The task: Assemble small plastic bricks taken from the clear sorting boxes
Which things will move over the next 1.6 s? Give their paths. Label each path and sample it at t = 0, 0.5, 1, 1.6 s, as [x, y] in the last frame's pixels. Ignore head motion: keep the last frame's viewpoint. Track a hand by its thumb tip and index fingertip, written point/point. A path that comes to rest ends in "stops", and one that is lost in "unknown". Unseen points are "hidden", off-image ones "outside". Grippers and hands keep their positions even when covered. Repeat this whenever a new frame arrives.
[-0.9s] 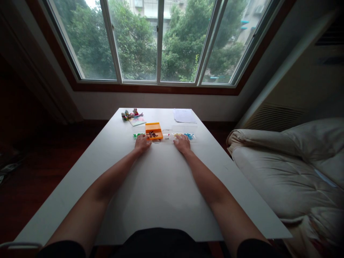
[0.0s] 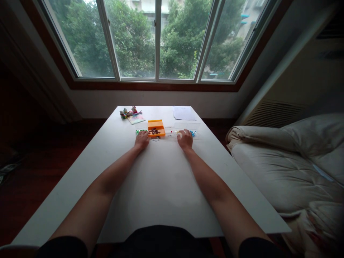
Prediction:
left hand: [149, 137]/[151, 134] [153, 149]/[153, 142] [154, 153]/[153, 143] unknown
right hand: [180, 134]/[180, 131] [159, 149]/[160, 145] [156, 155]/[157, 144] [156, 156]/[157, 145]

